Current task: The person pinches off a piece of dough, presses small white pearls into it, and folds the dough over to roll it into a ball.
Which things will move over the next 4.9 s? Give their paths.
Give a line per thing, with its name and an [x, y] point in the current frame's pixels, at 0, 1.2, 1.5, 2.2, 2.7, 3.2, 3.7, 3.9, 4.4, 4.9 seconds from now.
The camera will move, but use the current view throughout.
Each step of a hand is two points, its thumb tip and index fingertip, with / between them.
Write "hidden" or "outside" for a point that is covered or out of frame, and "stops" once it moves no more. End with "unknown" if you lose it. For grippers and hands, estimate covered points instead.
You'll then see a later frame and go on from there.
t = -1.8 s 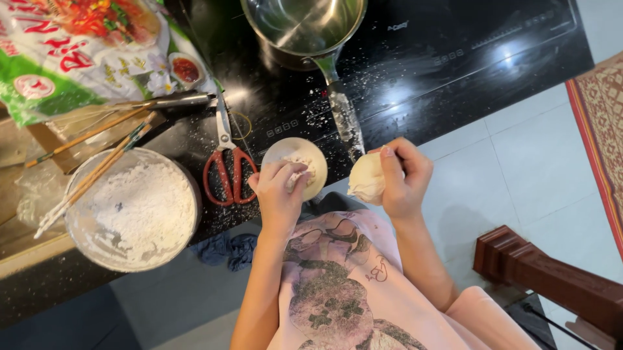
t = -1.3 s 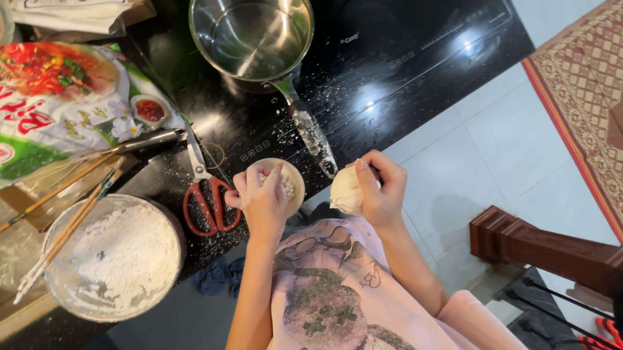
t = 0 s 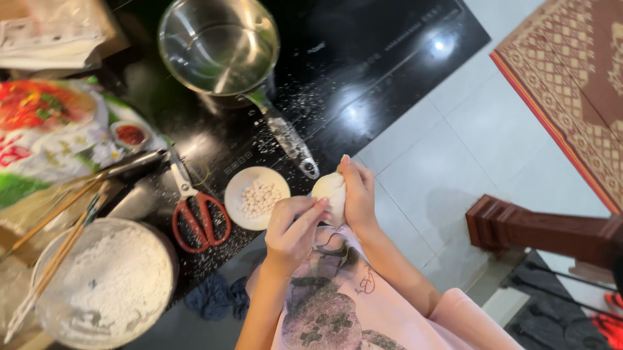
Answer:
large lump of white dough: [330, 195] [271, 210] [286, 200] [315, 176] [337, 180] [329, 181] [258, 212] [251, 214] [304, 180] [347, 185]
small pinched dough piece: hidden hidden hidden hidden hidden hidden hidden hidden [224, 237] [256, 219]
left hand: [324, 211]/[324, 197] [246, 234]/[235, 230] [221, 236]/[224, 230] [246, 198]/[245, 191] [266, 173]/[260, 177] [280, 185]/[269, 168] [250, 232]/[234, 227] [237, 239]/[223, 243] [218, 241]/[213, 237] [251, 211]/[245, 207]
right hand: [347, 159]/[338, 177] [279, 171]/[287, 190] [293, 164]/[295, 181] [327, 142]/[326, 160] [353, 148]/[348, 164] [343, 144]/[339, 162] [263, 171]/[268, 191] [256, 172]/[259, 191] [312, 143]/[312, 163] [363, 150]/[358, 166]

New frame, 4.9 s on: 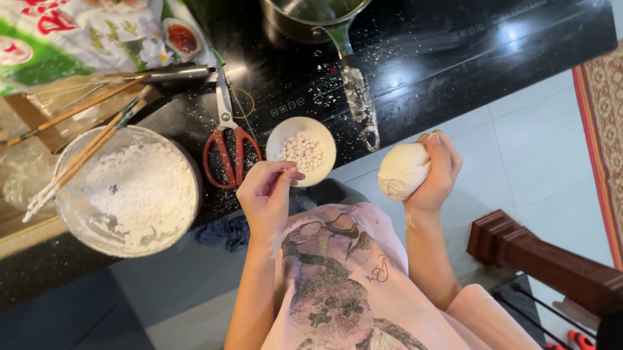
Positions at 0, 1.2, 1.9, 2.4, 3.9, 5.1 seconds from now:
large lump of white dough: [404, 171] [422, 170] [421, 170] [420, 168] [423, 169] [412, 174]
left hand: [290, 169]/[286, 163] [312, 151]/[316, 139] [328, 150]/[324, 157] [314, 168]/[321, 135] [320, 167]/[331, 143] [319, 163]/[320, 142]
right hand: [437, 138]/[424, 154] [454, 139]/[447, 161] [450, 139]/[443, 159] [449, 138]/[443, 158] [450, 138]/[441, 155] [444, 139]/[433, 156]

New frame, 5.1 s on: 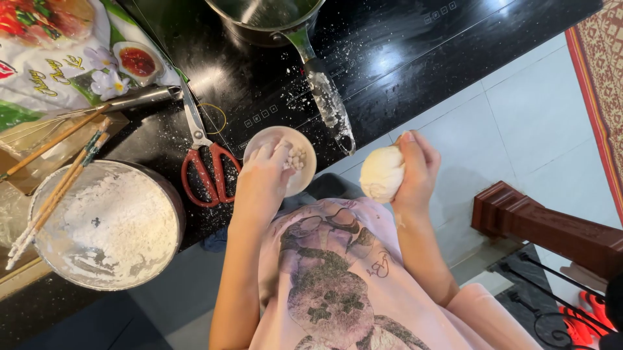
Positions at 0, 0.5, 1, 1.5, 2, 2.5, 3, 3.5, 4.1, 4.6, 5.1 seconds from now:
large lump of white dough: [383, 174] [315, 196] [278, 220] [269, 238] [264, 237] [275, 229] [304, 205] [301, 212] [302, 217] [338, 202] [351, 191]
small pinched dough piece: hidden hidden hidden hidden hidden hidden hidden [271, 228] [229, 236] [196, 242] hidden
left hand: [289, 170]/[287, 149] [305, 210]/[297, 183] [236, 189]/[254, 208] [250, 215]/[245, 232] [215, 235]/[210, 199] [220, 242]/[192, 187] [281, 222]/[273, 213] [261, 235]/[263, 227] [273, 217]/[260, 214] [202, 244]/[206, 226] [241, 204]/[232, 174]
right hand: [411, 135]/[402, 153] [333, 160]/[334, 187] [270, 174]/[267, 184] [271, 187]/[270, 193] [273, 199]/[226, 171] [291, 181]/[278, 198] [314, 167]/[313, 167] [302, 180]/[317, 194] [295, 192]/[309, 199] [342, 175]/[343, 186] [361, 161]/[357, 168]

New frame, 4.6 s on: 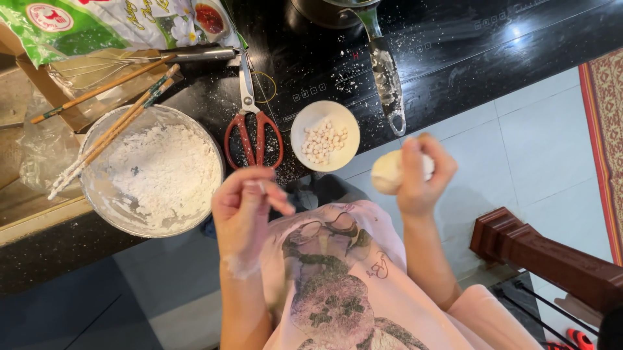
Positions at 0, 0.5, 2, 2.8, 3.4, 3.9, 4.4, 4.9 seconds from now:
large lump of white dough: [397, 171] [407, 164] [390, 163] [438, 162] [435, 160] [427, 159] [421, 160] [420, 159]
small pinched dough piece: hidden hidden hidden [345, 172] [329, 178] [315, 183] hidden hidden
left hand: [267, 188]/[270, 173] [301, 160]/[294, 131] [365, 169]/[366, 167] [339, 173]/[316, 154] [386, 208]/[374, 198] [303, 173]/[312, 193] [301, 153]/[317, 164] [289, 142]/[303, 163]
right hand: [408, 143]/[403, 157] [424, 135]/[416, 143] [393, 133]/[395, 148] [470, 138]/[451, 146] [466, 132]/[448, 141] [454, 130]/[438, 140] [445, 129]/[432, 139] [445, 129]/[433, 137]

